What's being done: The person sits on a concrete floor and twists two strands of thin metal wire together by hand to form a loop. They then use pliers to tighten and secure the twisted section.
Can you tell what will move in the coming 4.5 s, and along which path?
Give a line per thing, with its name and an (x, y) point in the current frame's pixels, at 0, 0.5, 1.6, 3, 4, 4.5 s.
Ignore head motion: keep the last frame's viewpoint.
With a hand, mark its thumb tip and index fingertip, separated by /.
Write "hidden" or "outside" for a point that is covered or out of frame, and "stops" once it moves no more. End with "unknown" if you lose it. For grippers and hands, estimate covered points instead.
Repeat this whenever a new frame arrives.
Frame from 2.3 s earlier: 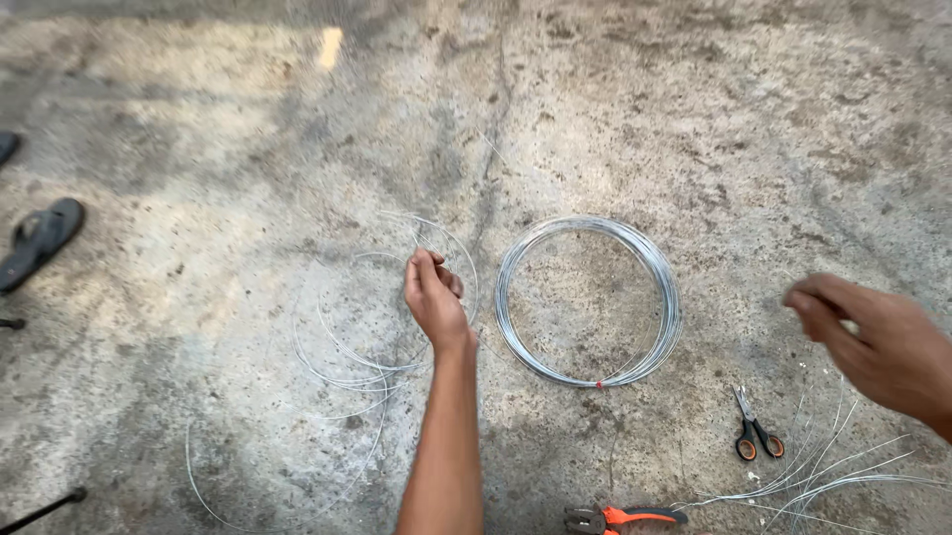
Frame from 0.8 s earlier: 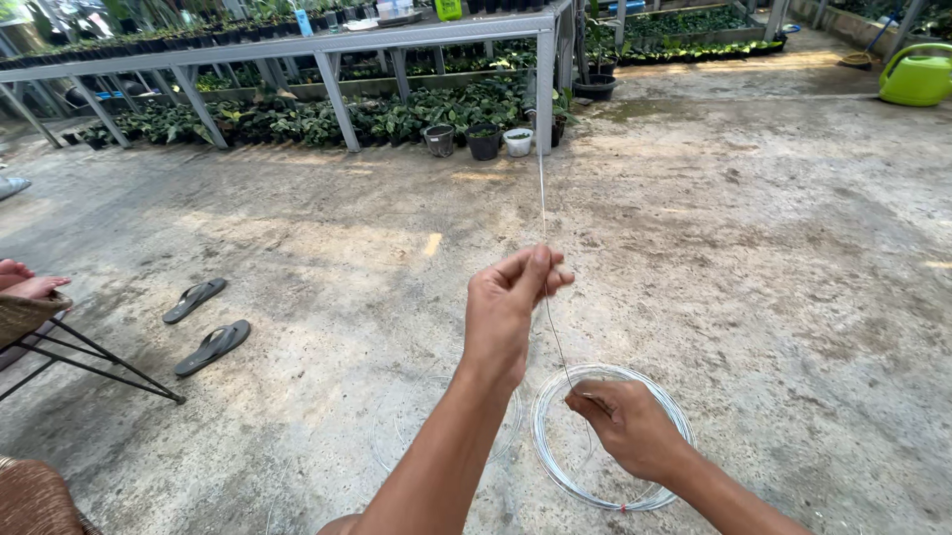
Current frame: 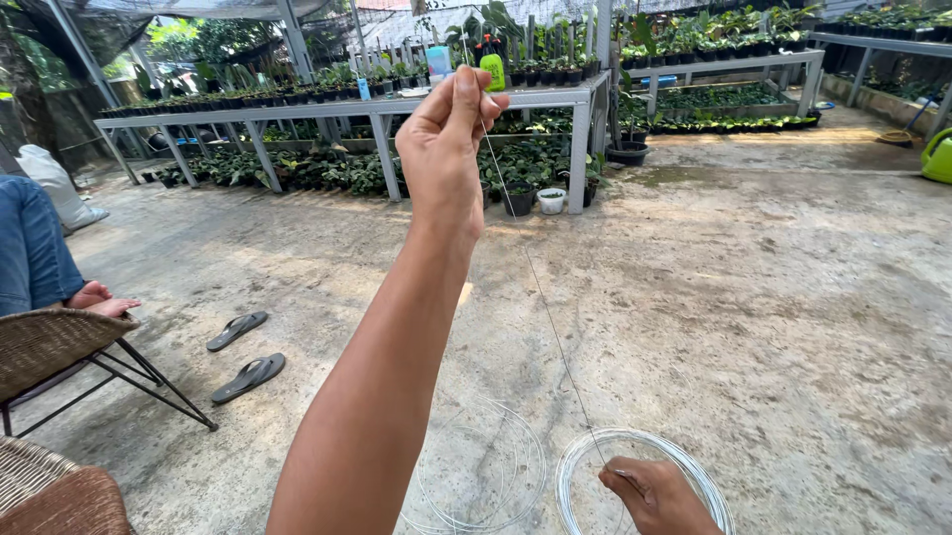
thin metal wire strands: (538, 290) (514, 279) (675, 430) (625, 421) (611, 424) (618, 416)
left hand: (464, 74)/(488, 75) outside (657, 414)/(671, 424) (620, 415)/(621, 415) (605, 384)/(614, 394) (598, 384)/(598, 389)
right hand: (604, 480)/(607, 480) (602, 483)/(606, 480) (702, 404)/(683, 426) (602, 443)/(600, 466) (616, 438)/(604, 457) (627, 430)/(617, 445)

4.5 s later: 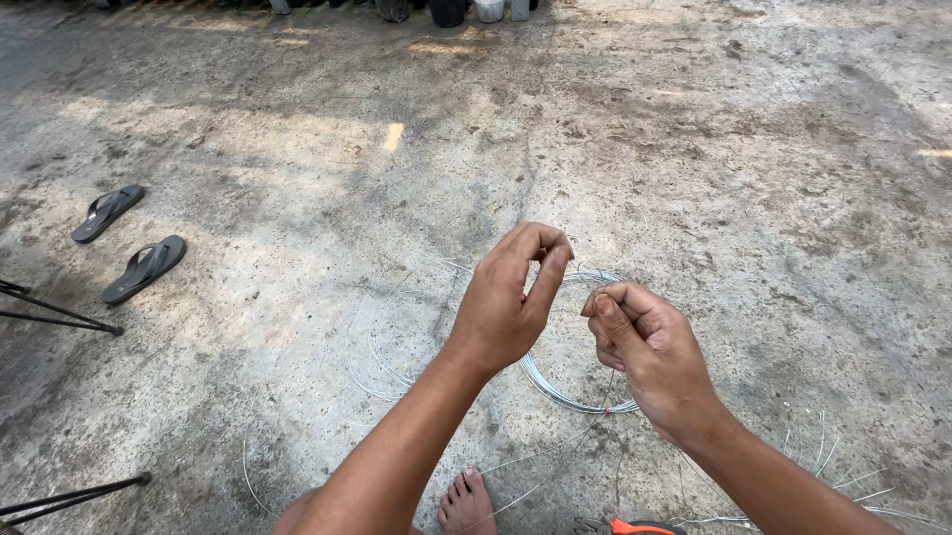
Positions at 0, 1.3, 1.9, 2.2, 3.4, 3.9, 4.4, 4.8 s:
thin metal wire strands: (589, 290) (597, 298) (585, 309) (575, 327) (613, 293) (616, 304) (611, 294) (605, 299)
left hand: (567, 253)/(565, 257) (569, 286)/(552, 273) (582, 286)/(577, 278) (590, 300)/(584, 301) (608, 288)/(581, 326) (620, 305)/(593, 321) (612, 298)/(584, 320) (592, 303)/(553, 355)
right hand: (599, 304)/(585, 321) (608, 314)/(603, 342) (596, 332)/(594, 358) (578, 346)/(580, 374) (607, 311)/(601, 300) (606, 318)/(607, 311) (604, 317)/(606, 302) (598, 321)/(601, 314)

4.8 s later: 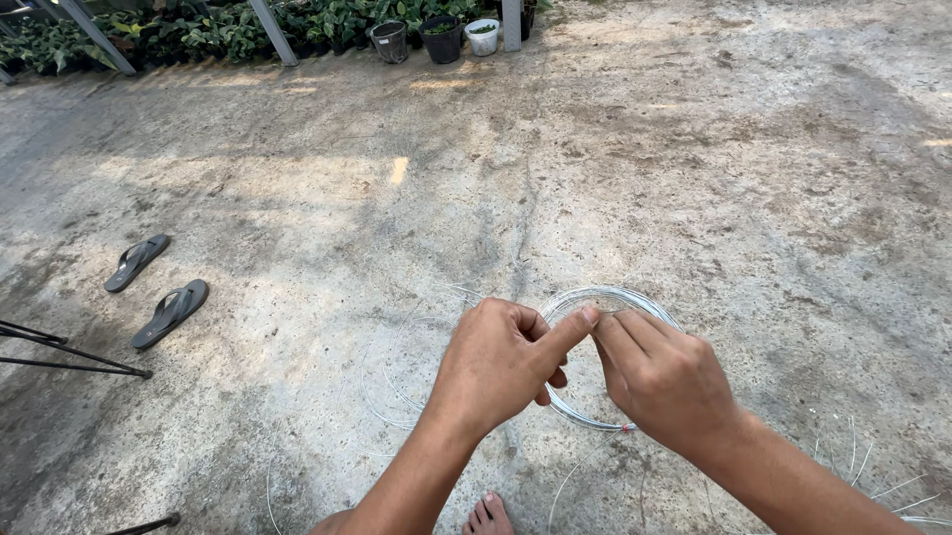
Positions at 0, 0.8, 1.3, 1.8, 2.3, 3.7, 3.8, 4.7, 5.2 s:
thin metal wire strands: (601, 314) (592, 317) (597, 301) (593, 314) (620, 306) (610, 349) (604, 346) (615, 310) (628, 301)
left hand: (588, 318)/(555, 371) (590, 332)/(592, 349) (584, 304)/(588, 297) (583, 318)/(585, 317) (604, 325)/(607, 308) (608, 343)/(602, 338) (599, 338)/(591, 334) (610, 329)/(610, 320) (603, 327)/(614, 315)
right hand: (597, 335)/(599, 328) (606, 328)/(601, 310) (610, 317)/(604, 304) (603, 327)/(593, 325) (616, 311)/(605, 316) (618, 366)/(621, 383) (608, 367)/(619, 381) (617, 310)/(603, 324) (635, 307)/(622, 324)

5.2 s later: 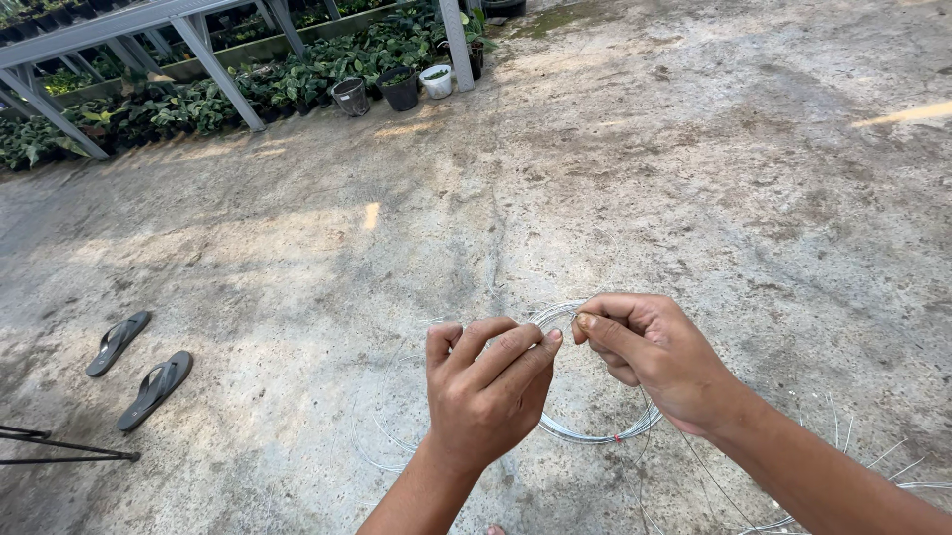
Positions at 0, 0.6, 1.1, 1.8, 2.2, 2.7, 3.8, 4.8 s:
thin metal wire strands: (573, 322) (589, 326) (572, 340) (592, 364) (581, 359) (576, 354) (594, 376) (580, 354)
left hand: (552, 351)/(557, 339) (568, 370)/(566, 339) (575, 361)/(568, 336) (577, 377)/(585, 364) (564, 359)/(565, 349) (572, 360)/(563, 346) (577, 379)/(581, 363) (576, 365)/(574, 350)
right hand: (582, 327)/(575, 344) (602, 332)/(591, 354) (581, 354)/(573, 352) (602, 356)/(601, 374) (607, 350)/(587, 365) (589, 374)/(587, 353) (604, 377)/(597, 396) (591, 370)/(578, 358)

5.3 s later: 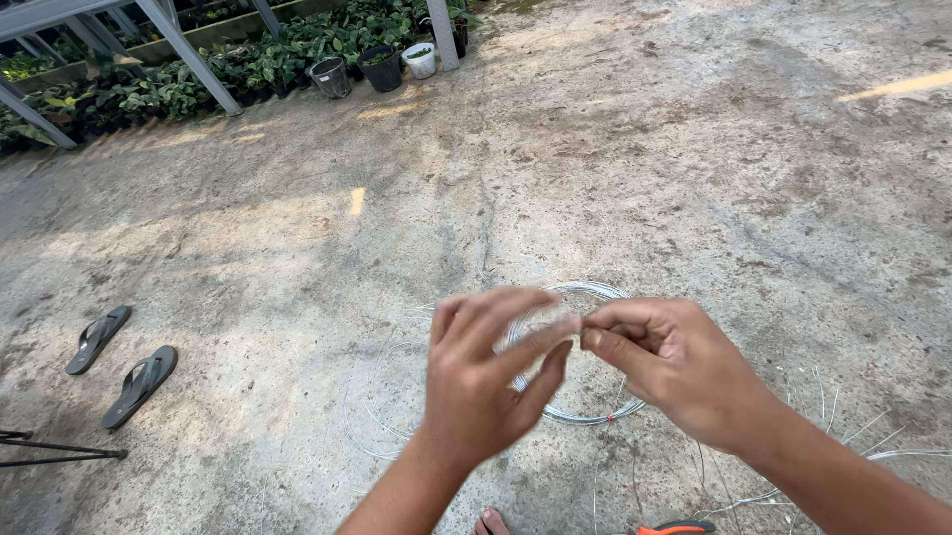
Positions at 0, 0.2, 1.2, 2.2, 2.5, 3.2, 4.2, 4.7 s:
left hand: (564, 345)/(562, 324) (537, 316)/(563, 338) (584, 349)/(566, 311) (591, 353)/(585, 328) (586, 358)/(583, 331) (579, 349)/(574, 334) (567, 347)/(567, 336) (574, 359)/(573, 349)
right hand: (590, 347)/(578, 352) (589, 339)/(585, 319) (593, 341)/(582, 322) (595, 341)/(581, 329) (592, 347)/(582, 343) (588, 350)/(585, 362) (579, 350)/(572, 356) (586, 351)/(578, 366)

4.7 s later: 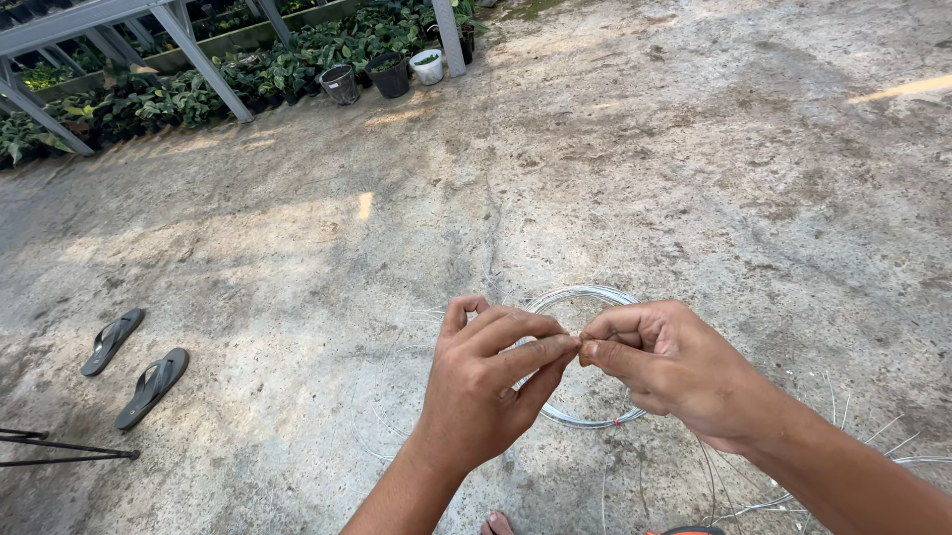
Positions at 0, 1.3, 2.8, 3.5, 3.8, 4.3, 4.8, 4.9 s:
thin metal wire strands: (580, 346) (566, 329) (571, 329) (564, 338) (559, 340) (566, 341) (573, 349) (578, 352)
left hand: (573, 361)/(573, 350) (575, 340)/(576, 328) (529, 338)/(554, 336) (550, 337)/(564, 346) (543, 341)/(561, 339) (561, 344)/(563, 340) (570, 367)/(562, 343) (569, 372)/(570, 347)
right hand: (586, 353)/(578, 368) (575, 335)/(575, 324) (584, 342)/(579, 343) (588, 356)/(567, 331) (580, 355)/(563, 338) (569, 350)/(565, 357) (582, 347)/(576, 372) (589, 347)/(583, 369)

